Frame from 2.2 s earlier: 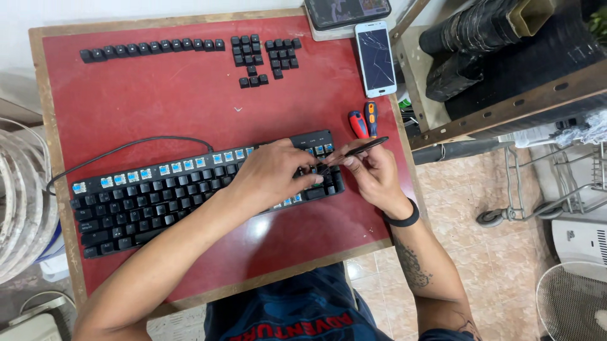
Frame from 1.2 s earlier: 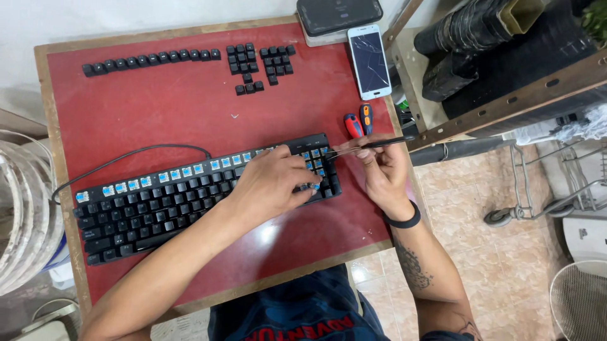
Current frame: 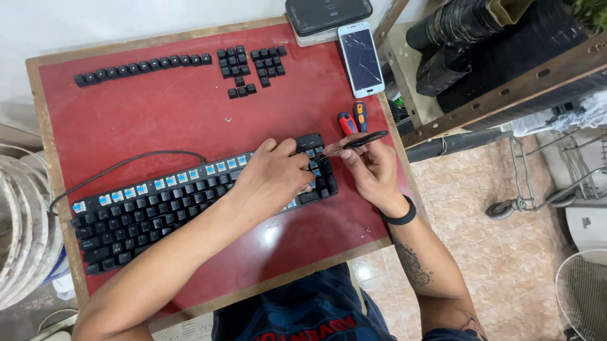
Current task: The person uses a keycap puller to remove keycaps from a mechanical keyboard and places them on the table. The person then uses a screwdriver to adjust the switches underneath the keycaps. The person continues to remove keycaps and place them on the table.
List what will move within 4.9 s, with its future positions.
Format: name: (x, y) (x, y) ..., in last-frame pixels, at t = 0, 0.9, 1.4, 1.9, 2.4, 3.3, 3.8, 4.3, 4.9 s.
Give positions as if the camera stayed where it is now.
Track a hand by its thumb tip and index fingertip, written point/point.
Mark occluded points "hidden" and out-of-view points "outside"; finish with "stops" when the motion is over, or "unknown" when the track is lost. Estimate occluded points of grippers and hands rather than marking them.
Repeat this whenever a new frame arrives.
black-handled wire keycap puller: (359, 142) (357, 136) (356, 135) (352, 136) (343, 143) (358, 134) (364, 122) (375, 122) (370, 122)
small square black keycap: (321, 156) (318, 150) (318, 150) (318, 154) (311, 157) (322, 145) (298, 119) (280, 99) (282, 79)
left hand: (307, 182)/(301, 184) (315, 191)/(307, 189) (304, 211)/(302, 189) (297, 194)/(296, 175) (304, 169)/(304, 152) (325, 152)/(317, 143) (325, 145)/(317, 139) (277, 97)/(272, 101) (280, 85)/(277, 77)
right hand: (341, 150)/(339, 145) (342, 143)/(340, 139) (339, 143)/(337, 138) (336, 143)/(331, 136) (329, 148)/(327, 143) (338, 139)/(340, 129) (348, 129)/(348, 120) (360, 128)/(362, 118) (355, 129)/(355, 119)

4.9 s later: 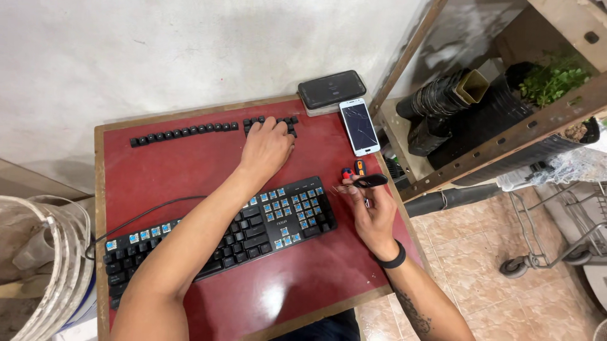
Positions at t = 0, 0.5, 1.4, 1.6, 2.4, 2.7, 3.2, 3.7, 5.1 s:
black-handled wire keycap puller: (365, 182) (364, 184) (362, 187) (364, 186) (371, 185) (353, 181) (326, 206) (334, 203) (362, 185)
small square black keycap: hidden hidden hidden hidden (317, 221) (317, 221) (317, 221) (317, 218) (323, 203)
left hand: (290, 150)/(287, 144) (278, 151)/(274, 144) (283, 152)/(281, 143) (286, 150)/(285, 143) (258, 174)/(255, 169) (287, 231)/(288, 219) (306, 231)/(306, 226) (305, 231)/(304, 230) (316, 224)/(315, 217)
right hand: (353, 187)/(353, 179) (351, 190)/(352, 181) (350, 191)/(351, 183) (352, 191)/(351, 184) (359, 192)/(360, 177) (345, 192)/(344, 177) (319, 214)/(323, 210) (322, 212)/(321, 207) (350, 194)/(348, 187)

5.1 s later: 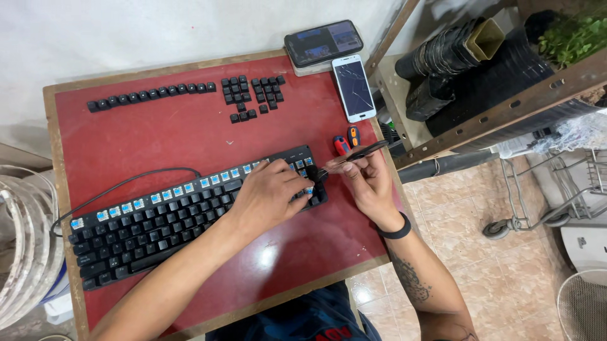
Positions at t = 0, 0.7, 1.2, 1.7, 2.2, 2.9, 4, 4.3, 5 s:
black-handled wire keycap puller: (359, 154) (360, 154) (358, 154) (357, 152) (343, 160) (354, 156) (365, 156) (365, 158) (364, 161)
small square black keycap: (317, 173) (320, 172) (319, 173) (318, 171) (317, 171) (303, 168) (282, 134) (287, 126) (283, 109)
left hand: (309, 195)/(308, 188) (315, 188)/(299, 192) (315, 185)/(300, 190) (311, 189)/(300, 185) (317, 178)/(314, 168) (328, 173)/(314, 166) (278, 139)/(276, 135) (284, 128)/(280, 125) (280, 113)/(276, 107)
right hand: (346, 164)/(344, 156) (345, 164)/(345, 157) (345, 163)/(344, 157) (340, 162)/(340, 156) (328, 166)/(331, 158) (342, 161)/(343, 154) (350, 163)/(356, 155) (350, 165)/(355, 156) (350, 166)/(353, 159)

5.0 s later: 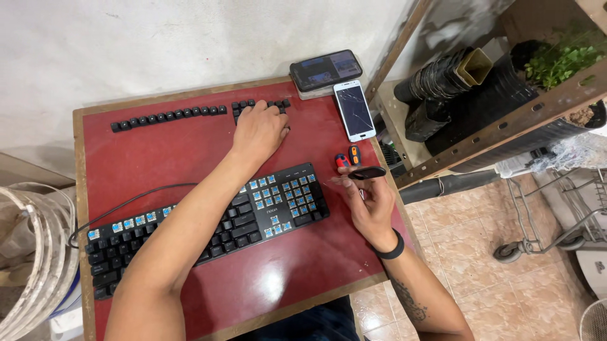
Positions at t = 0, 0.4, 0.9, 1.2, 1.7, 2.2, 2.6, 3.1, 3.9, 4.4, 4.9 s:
black-handled wire keycap puller: (362, 174) (362, 174) (358, 175) (358, 175) (367, 166) (354, 160) (344, 164) (353, 162) (357, 174) (362, 171) (353, 172)
long black keycap: (317, 190) (317, 190) (317, 190) (317, 190) (317, 190) (317, 190) (317, 190) (318, 187) (324, 178) (330, 175) (326, 178)
left hand: (285, 131)/(282, 126) (272, 132)/(269, 123) (266, 132)/(265, 125) (272, 134)/(273, 126) (292, 144)/(287, 139) (310, 188)/(315, 186) (312, 186)/(309, 187) (313, 183)/(312, 182) (323, 186)/(321, 172) (326, 178)/(320, 172) (319, 178)/(314, 179)
right hand: (349, 179)/(351, 172) (349, 178)/(351, 171) (343, 178)/(347, 173) (344, 179)/(347, 174) (351, 174)/(352, 167) (347, 174)/(346, 167) (340, 181)/(336, 171) (347, 177)/(345, 171) (327, 184)/(350, 185) (332, 179)/(353, 181) (324, 184)/(347, 184)

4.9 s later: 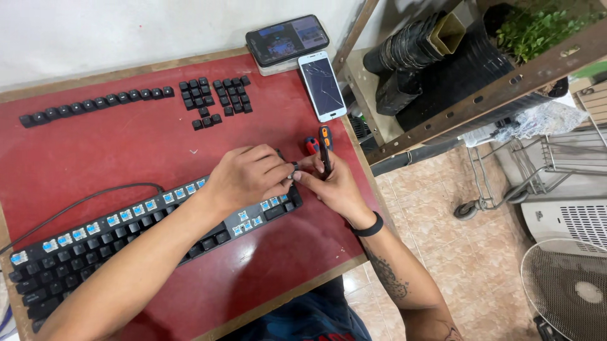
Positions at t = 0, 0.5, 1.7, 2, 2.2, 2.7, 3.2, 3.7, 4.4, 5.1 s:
black-handled wire keycap puller: (325, 159) (336, 153) (338, 156) (339, 157) (338, 156) (331, 159) (329, 158) (334, 160) stops
long black keycap: (297, 169) (309, 160) (310, 159) (311, 160) (310, 160) (302, 164) (295, 165) (270, 108) (264, 99) (254, 91)
left hand: (289, 170)/(284, 171) (282, 183)/(286, 175) (285, 177)/(284, 181) (284, 181)/(286, 179) (286, 179)/(286, 180) (283, 179)/(283, 155) (296, 168)/(289, 156) (267, 122)/(258, 101) (264, 108)/(257, 95) (256, 102)/(247, 80)
right hand: (295, 174)/(320, 172) (306, 166)/(329, 168) (310, 166)/(332, 169) (310, 166)/(332, 169) (311, 165)/(332, 169) (296, 171)/(315, 170) (294, 171)/(319, 169) (304, 164)/(324, 169) stops

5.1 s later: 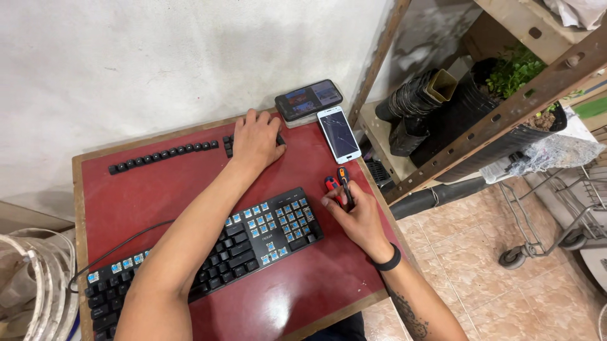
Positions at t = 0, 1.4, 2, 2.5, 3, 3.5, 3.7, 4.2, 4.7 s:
black-handled wire keycap puller: (348, 196) (337, 223) (329, 221) (338, 217) (353, 210) (352, 212) (353, 212) (353, 211) (360, 208)
long black keycap: (317, 230) (317, 230) (322, 229) (318, 228) (319, 219) (324, 223) (325, 222) (328, 220) (333, 213)
left hand: (282, 148)/(275, 131) (312, 224)/(311, 227) (311, 228)/(310, 227) (315, 227)/(310, 223) (319, 228)/(310, 219) (320, 226)/(314, 221) (319, 225)/(313, 223) (317, 221)/(318, 216) (314, 228)/(313, 226)
right hand: (323, 200)/(341, 204) (323, 240)/(332, 228) (326, 239)/(336, 225) (324, 237)/(329, 225) (324, 222)/(346, 223) (320, 227)/(345, 226) (321, 227)/(346, 227) (320, 225)/(344, 225) (328, 219)/(353, 221)

